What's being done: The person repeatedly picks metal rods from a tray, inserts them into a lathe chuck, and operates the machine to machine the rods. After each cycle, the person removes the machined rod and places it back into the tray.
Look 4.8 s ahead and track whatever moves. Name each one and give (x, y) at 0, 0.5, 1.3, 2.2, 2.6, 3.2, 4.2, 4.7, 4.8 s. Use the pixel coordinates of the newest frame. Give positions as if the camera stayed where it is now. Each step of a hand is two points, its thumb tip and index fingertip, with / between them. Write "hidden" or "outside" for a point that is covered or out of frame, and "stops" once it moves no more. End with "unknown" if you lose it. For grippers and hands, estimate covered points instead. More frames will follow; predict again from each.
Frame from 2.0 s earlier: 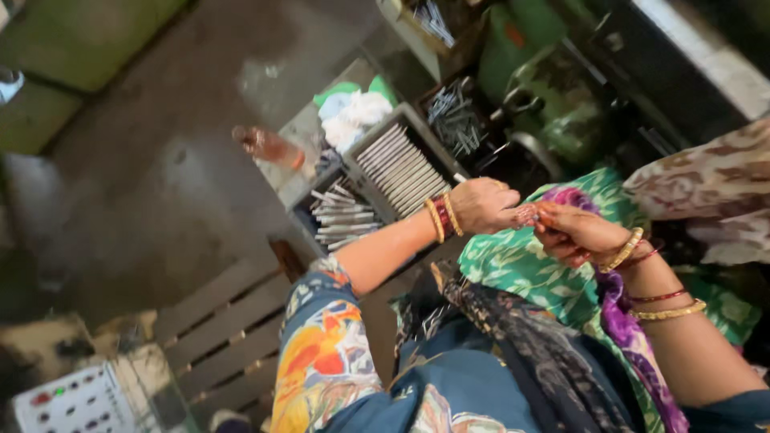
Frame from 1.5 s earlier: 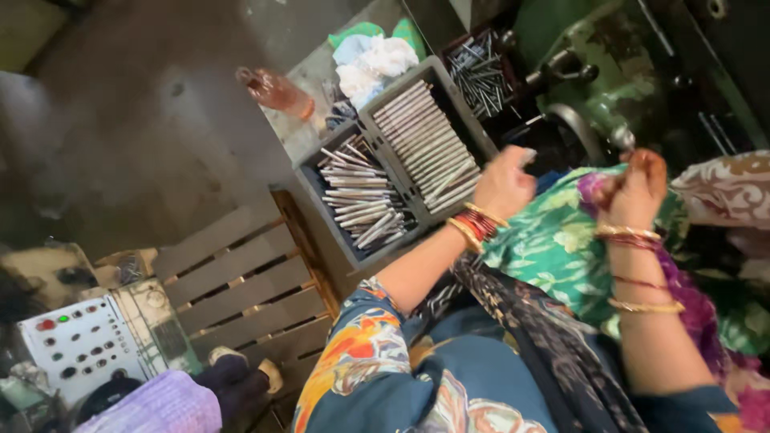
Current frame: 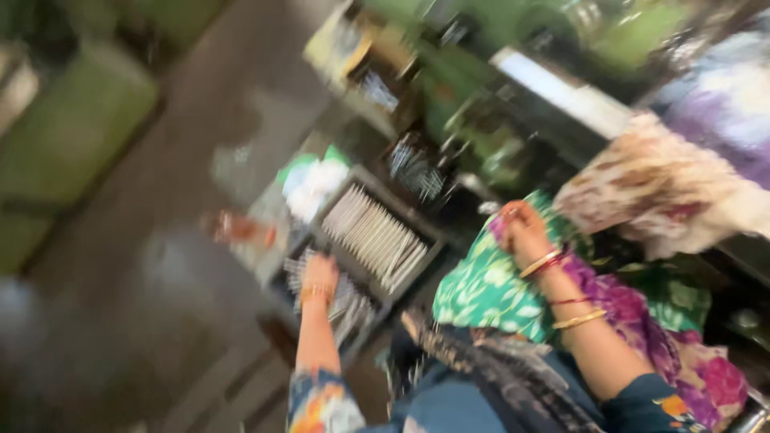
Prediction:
steel rod: hidden hidden (567, 292) (648, 328) (690, 305) (711, 146) (712, 147) outside hidden
small metal clamp (lathe dog): (488, 208) (455, 209) (602, 247) (632, 355) (748, 366) (750, 167) (752, 167) outside outside
thin metal hex key: (491, 209) (470, 210) (607, 269) (660, 307) (686, 325) (642, 275) (632, 274) outside outside
left hand: (332, 264)/(330, 261) (364, 226)/(363, 218) (605, 260)/(607, 240) (693, 385)/(672, 375) (769, 362)/(736, 351) (769, 173)/(740, 161) (767, 172)/(742, 159) outside outside
right hand: (506, 211)/(504, 212) (472, 207)/(471, 212) (616, 264)/(610, 274) (615, 349)/(601, 366) (687, 319)/(662, 331) (640, 272)/(631, 274) (629, 271)/(619, 271) outside outside

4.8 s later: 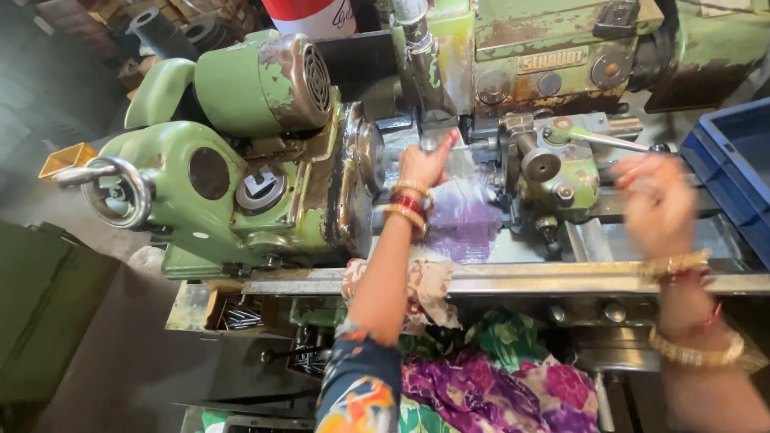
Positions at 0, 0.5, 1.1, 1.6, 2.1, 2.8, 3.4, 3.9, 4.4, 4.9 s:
small metal clamp (lathe dog): (428, 146) (427, 147) (427, 149) (428, 148) (427, 146) (426, 146) (424, 144) (416, 149) stops
thin metal hex key: (574, 255) (652, 150) (638, 157) (640, 156) (640, 155) (642, 155) hidden hidden hidden hidden
left hand: (450, 140)/(435, 166) (437, 149)/(443, 157) (437, 147)/(444, 155) (437, 146)/(443, 156) (436, 145)/(442, 154) (437, 143)/(442, 151) (437, 141)/(444, 151) (423, 141)/(429, 144) (419, 151)/(427, 153) (417, 148)/(426, 148)
right hand: (623, 193)/(618, 186) (657, 150)/(654, 148) (646, 148)/(642, 149) (649, 151)/(643, 152) (649, 148)/(642, 151) (651, 154)/(642, 154) (646, 157)/(647, 153) (643, 170)/(646, 170) (657, 151)/(657, 155) (634, 171)/(639, 164)

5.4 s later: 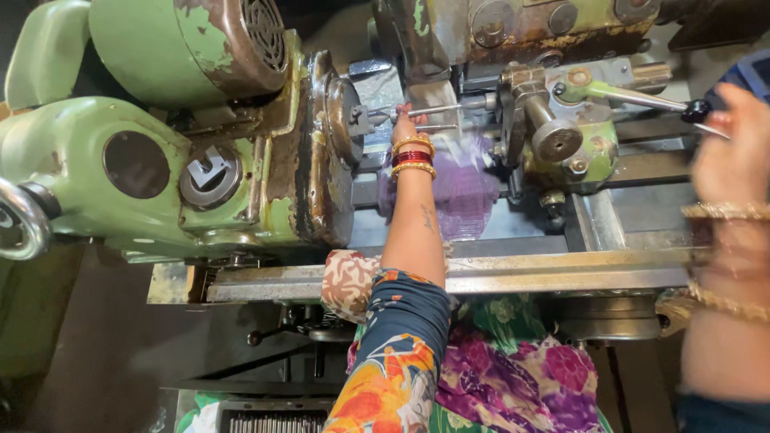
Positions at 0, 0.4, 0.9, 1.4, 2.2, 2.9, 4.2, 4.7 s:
steel rod: (437, 127) (383, 181) (315, 249) outside outside outside hidden hidden
small metal clamp (lathe dog): hidden hidden (311, 229) (263, 384) (281, 405) (306, 340) (324, 348) (304, 346)
thin metal hex key: (711, 131) hidden hidden hidden (289, 392) (318, 344) hidden (319, 348)
left hand: (401, 104)/(410, 104) (457, 126)/(439, 127) (342, 239)/(316, 218) (269, 385)/(252, 385) (280, 418)/(259, 407) (304, 404)/(289, 396) outside (223, 421)/(233, 413)
right hand: (715, 143)/(717, 121) (642, 265)/(644, 254) (683, 284)/(678, 277) (388, 356)/(387, 351) (290, 388)/(295, 397) (322, 347)/(327, 352) (342, 351)/(341, 349) (324, 341)/(325, 353)

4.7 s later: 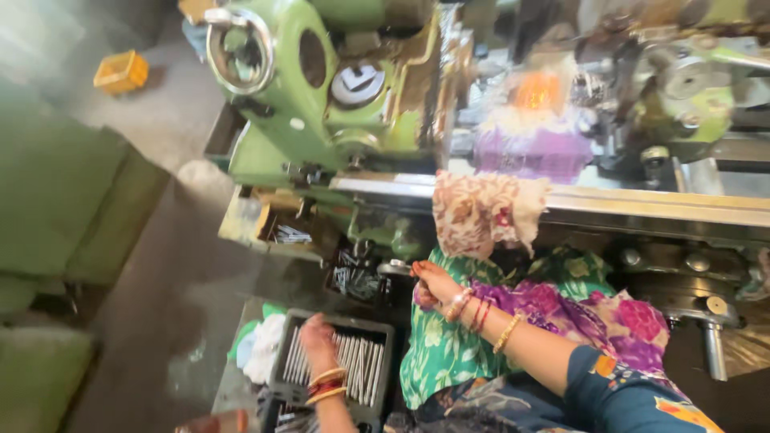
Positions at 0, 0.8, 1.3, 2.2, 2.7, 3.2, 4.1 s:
steel rod: hidden (494, 295) (522, 280) (503, 177) (503, 177) (500, 178) (518, 154)
small metal clamp (lathe dog): (396, 267) (492, 254) (539, 288) (545, 171) (547, 170) (546, 168) (550, 153)
thin metal hex key: (411, 269) (509, 253) (536, 260) (574, 269) (575, 271) (570, 272) (617, 281)
left hand: (312, 319)/(320, 316) (499, 256)/(492, 245) (572, 287)/(550, 285) (548, 169)/(538, 167) (548, 168)/(539, 167) (538, 171)/(538, 167) (564, 147)/(544, 150)
right hand: (417, 263)/(415, 275) (523, 251)/(520, 253) (551, 290)/(549, 316) (567, 267)/(561, 270) (566, 269)/(560, 273) (563, 270)/(557, 273) (610, 287)/(605, 281)

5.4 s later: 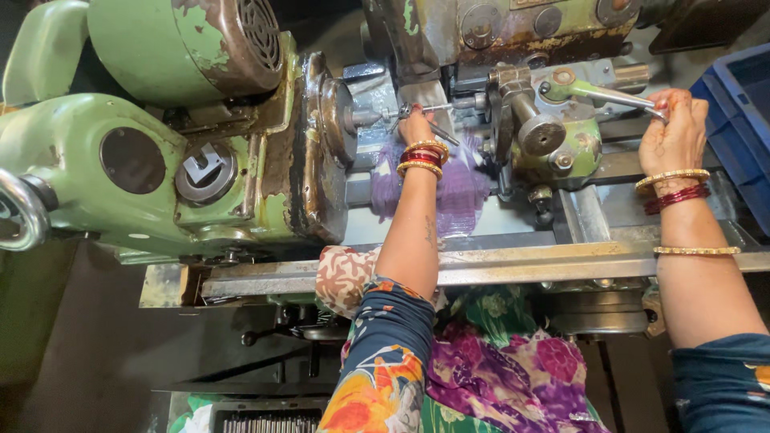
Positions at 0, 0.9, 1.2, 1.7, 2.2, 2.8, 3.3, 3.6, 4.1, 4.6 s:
steel rod: (430, 108) (430, 108) (430, 108) (430, 108) (430, 108) (430, 108) (430, 108) (430, 108) (430, 108) (347, 203)
steel rod: (438, 130) (430, 130) (431, 130) (431, 124) (414, 110) (397, 125) (399, 125) (410, 116) (419, 106) (404, 114)
small metal clamp (lathe dog): (405, 111) (399, 112) (401, 111) (400, 106) (383, 102) (372, 122) (374, 123) (383, 121) (387, 113) (375, 117)
tailstock lever with black knob: (614, 97) (609, 96) (609, 96) (607, 93) (602, 99) (605, 96) (605, 101) (599, 102) (604, 102) (607, 95)
left hand: (416, 103)/(418, 105) (415, 97)/(419, 98) (416, 99)/(421, 100) (415, 97)/(422, 105) (396, 98)/(404, 98) (383, 106)/(393, 103) (385, 109)/(393, 106) (391, 109)/(399, 107) (393, 108)/(400, 104) (419, 116)/(423, 125)
right hand: (666, 121)/(657, 114) (667, 117)/(654, 113) (664, 114)/(655, 111) (664, 118)/(654, 110) (642, 118)/(650, 122) (661, 113)/(655, 120) (658, 111)/(654, 120) (647, 123)/(652, 123) (646, 127)/(650, 118) unknown

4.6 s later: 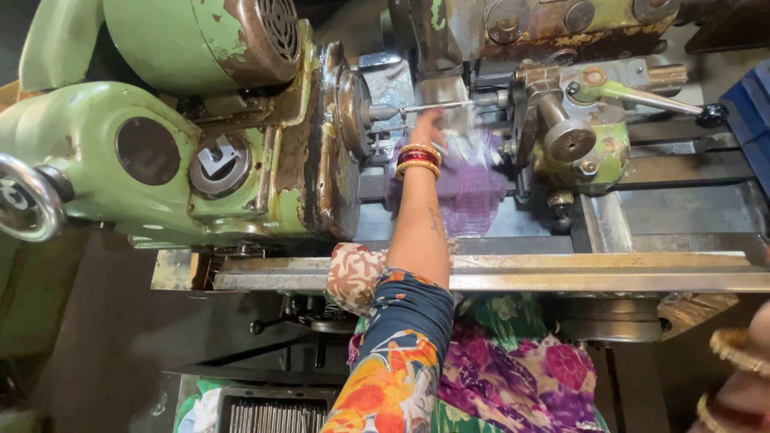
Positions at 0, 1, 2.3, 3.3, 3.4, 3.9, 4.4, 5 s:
steel rod: (334, 238) (192, 410) outside hidden hidden hidden hidden hidden
small metal clamp (lathe dog): hidden (220, 335) (292, 408) (658, 348) (685, 341) hidden hidden hidden
left hand: (439, 111)/(442, 121) (238, 328)/(216, 330) (289, 410)/(275, 403) (279, 409)/(275, 404) (291, 413)/(279, 403) (298, 394)/(285, 394) outside outside

